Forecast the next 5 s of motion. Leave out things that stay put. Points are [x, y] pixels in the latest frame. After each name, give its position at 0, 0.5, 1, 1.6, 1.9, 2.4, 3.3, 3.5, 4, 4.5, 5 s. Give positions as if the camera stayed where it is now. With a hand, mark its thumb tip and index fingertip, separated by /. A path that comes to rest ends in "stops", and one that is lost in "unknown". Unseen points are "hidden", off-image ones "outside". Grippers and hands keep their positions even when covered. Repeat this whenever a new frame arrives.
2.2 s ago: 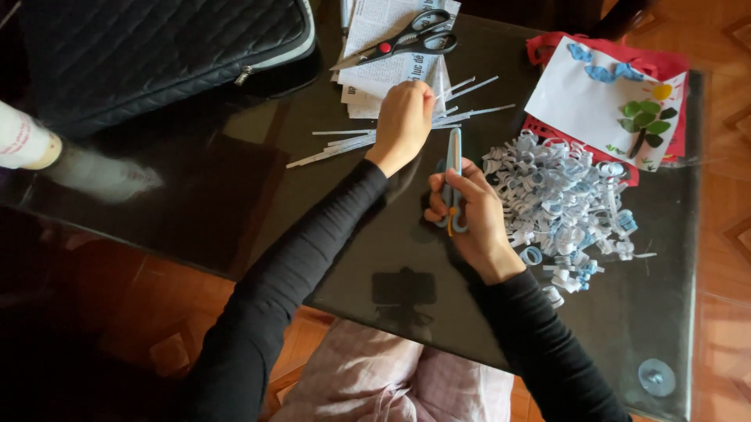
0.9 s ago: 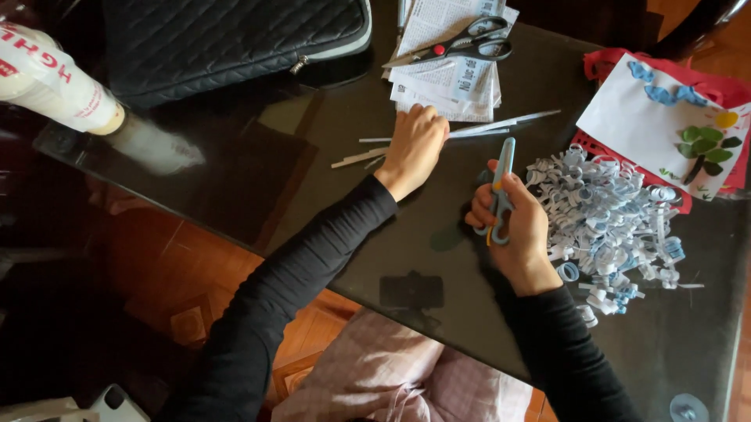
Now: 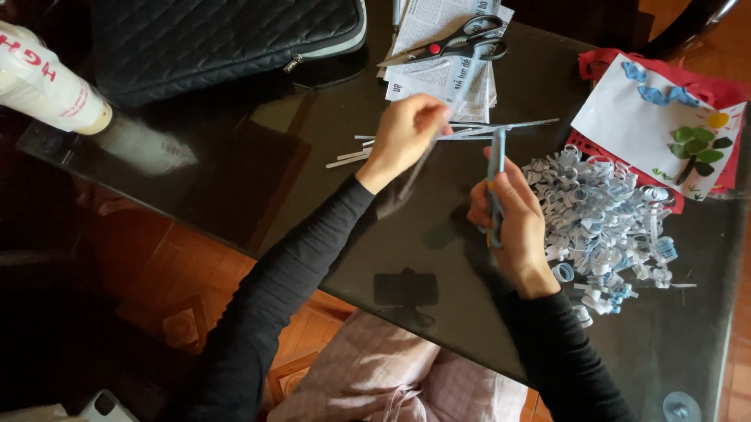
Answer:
light blue scissors: [495, 188] [514, 183] [519, 181] [489, 189] [488, 189] [492, 179] [507, 177] [509, 184] [486, 196] [495, 192] [492, 190]
pale blue paper strip: [427, 155] [505, 148] [495, 124] [508, 138] [514, 149] [522, 153] [446, 129] [476, 152] [613, 202] hidden hidden
left hand: [450, 111]/[451, 114] [467, 173]/[465, 174] [454, 137]/[456, 141] [481, 157]/[475, 154] [482, 159]/[476, 152] [493, 160]/[486, 152] [404, 152]/[389, 145] [475, 142]/[474, 137] [601, 175]/[621, 165] [390, 121]/[389, 119] [414, 120]/[409, 125]
right hand: [502, 172]/[491, 148] [523, 164]/[525, 134] [530, 163]/[529, 135] [496, 173]/[479, 149] [491, 174]/[480, 154] [493, 174]/[486, 156] [511, 168]/[509, 144] [513, 170]/[514, 145] [492, 186]/[480, 173] [504, 175]/[488, 165] [499, 175]/[481, 160]

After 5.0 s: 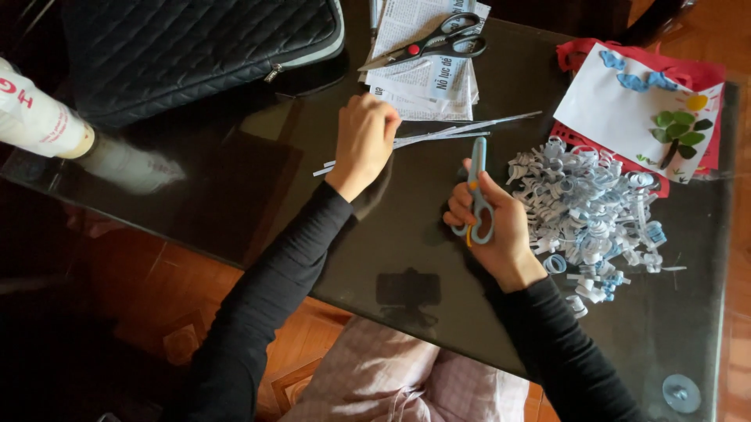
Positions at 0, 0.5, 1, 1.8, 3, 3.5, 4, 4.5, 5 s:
light blue scissors: [476, 189] [468, 192] [459, 203] [488, 184] [471, 204] [478, 190] [479, 190] [476, 188] [483, 189]
pale blue paper strip: [401, 137] [434, 146] [420, 167] [491, 143] [488, 144] [414, 165] [459, 145] [592, 166] hidden
left hand: [396, 123]/[391, 129] [449, 150]/[448, 157] [432, 137]/[423, 152] [436, 158]/[435, 150] [461, 165]/[462, 160] [357, 169]/[346, 161] [454, 147]/[461, 132] [587, 169]/[599, 152] [346, 155]/[342, 152]
right hand: [483, 173]/[464, 159] [472, 177]/[455, 148] [457, 191]/[445, 160] [493, 170]/[479, 142] [461, 181]/[455, 157] [477, 174]/[473, 150] [480, 177]/[469, 151] [489, 179]/[477, 164] [490, 175]/[475, 163]

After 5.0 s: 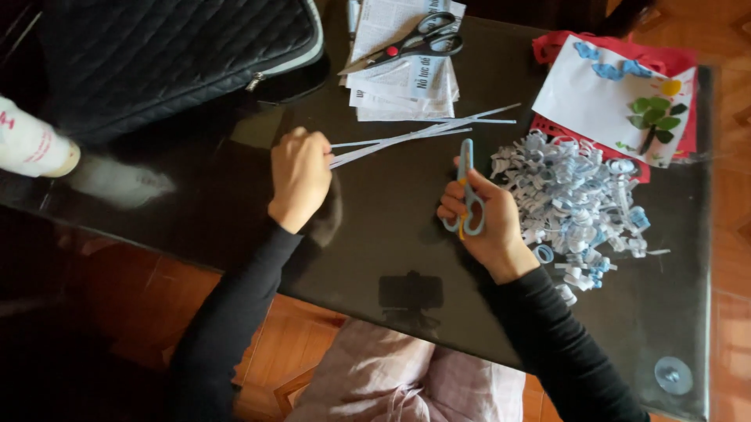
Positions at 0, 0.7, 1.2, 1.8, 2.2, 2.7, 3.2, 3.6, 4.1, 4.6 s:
pale blue paper strip: hidden hidden hidden hidden [390, 148] [390, 148] [390, 148] [404, 140] [424, 120] [400, 113]
left hand: [328, 159]/[325, 156] [360, 178]/[346, 165] [367, 159]/[360, 159] [377, 159]/[375, 156] [342, 147]/[335, 141] [333, 154]/[334, 145] [391, 146]/[380, 146] [408, 142]/[398, 140] [412, 132]/[405, 134] [413, 126]/[401, 117]

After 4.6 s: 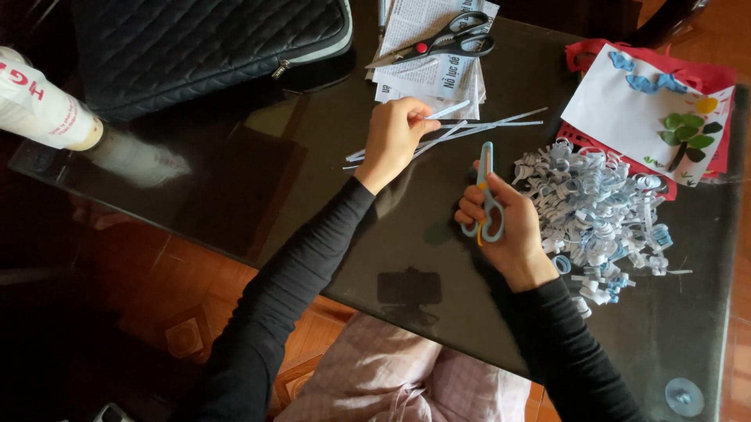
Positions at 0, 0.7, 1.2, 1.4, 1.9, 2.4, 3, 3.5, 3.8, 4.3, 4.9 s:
light blue scissors: [485, 190] [499, 185] [478, 189] [479, 193] [477, 193] [481, 191] [486, 191] [481, 194] [491, 187] [487, 196] [486, 191]
pale blue paper strip: [444, 111] [483, 139] [487, 130] [483, 136] [500, 155] [504, 157] [520, 153] [517, 156] hidden [557, 160] hidden
left hand: [440, 125]/[429, 115] [449, 159]/[454, 157] [461, 148]/[448, 154] [473, 153]/[458, 166] [468, 165]/[464, 167] [471, 161]/[467, 164] [488, 165]/[489, 163] [483, 177]/[479, 179] [405, 174]/[404, 174] [512, 151]/[512, 147] [436, 124]/[438, 118]
right hand: [489, 174]/[471, 163] [508, 162]/[504, 133] [488, 168]/[470, 149] [483, 172]/[468, 150] [483, 170]/[460, 155] [485, 169]/[467, 156] [486, 165]/[468, 169] [479, 171]/[465, 171] [495, 163]/[488, 149] [494, 170]/[474, 171] [496, 172]/[477, 162]

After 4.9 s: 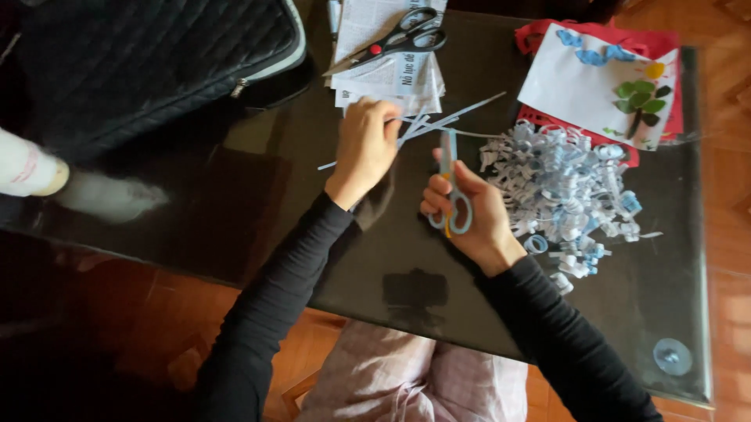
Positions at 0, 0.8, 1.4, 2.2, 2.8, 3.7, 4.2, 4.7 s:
pale blue paper strip: hidden [416, 122] [430, 116] [410, 120] [431, 118] [426, 116] [452, 121] [455, 120]
left hand: [394, 122]/[395, 116] [406, 131]/[403, 130] [427, 113]/[417, 110] [401, 113]/[402, 114] [418, 128]/[414, 125] [417, 143]/[424, 144] [406, 141]/[420, 140] [420, 155]/[421, 153]
right hand: [456, 162]/[436, 155] [450, 165]/[436, 146] [451, 163]/[436, 149] [445, 164]/[415, 146] [449, 162]/[417, 145] [452, 160]/[422, 143] [459, 154]/[453, 118] [443, 162]/[433, 132]

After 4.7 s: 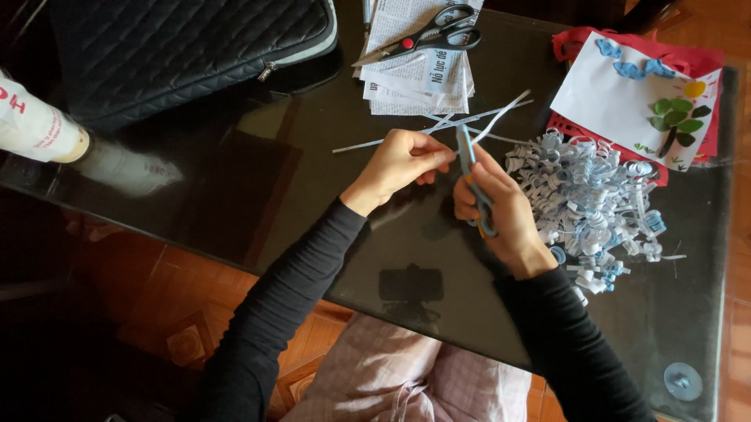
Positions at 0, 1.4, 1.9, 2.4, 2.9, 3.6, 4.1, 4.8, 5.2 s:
light blue scissors: [471, 179] [470, 164] [479, 171] [461, 151] [495, 172] [493, 174] [491, 178] stops
pale blue paper strip: [490, 123] [455, 172] [475, 148] [578, 194] hidden hidden hidden hidden hidden
pale blue paper strip: [395, 167] [395, 167] [395, 167] [395, 167] [395, 167] [401, 153] [423, 142] [418, 146] [420, 151]
left hand: [451, 155]/[452, 154] [449, 200]/[442, 197] [462, 140]/[464, 134] [552, 141]/[577, 124] [384, 126]/[385, 129] [372, 157]/[375, 152] [428, 147]/[417, 147] [431, 153]/[418, 146] [420, 156]/[417, 156]
right hand: [477, 164]/[468, 133] [470, 172]/[465, 145] [472, 171]/[472, 147] [472, 185]/[473, 161] [497, 161]/[496, 146] [497, 163]/[498, 146] [496, 165]/[496, 147] [493, 164]/[489, 149] [492, 165]/[490, 148]

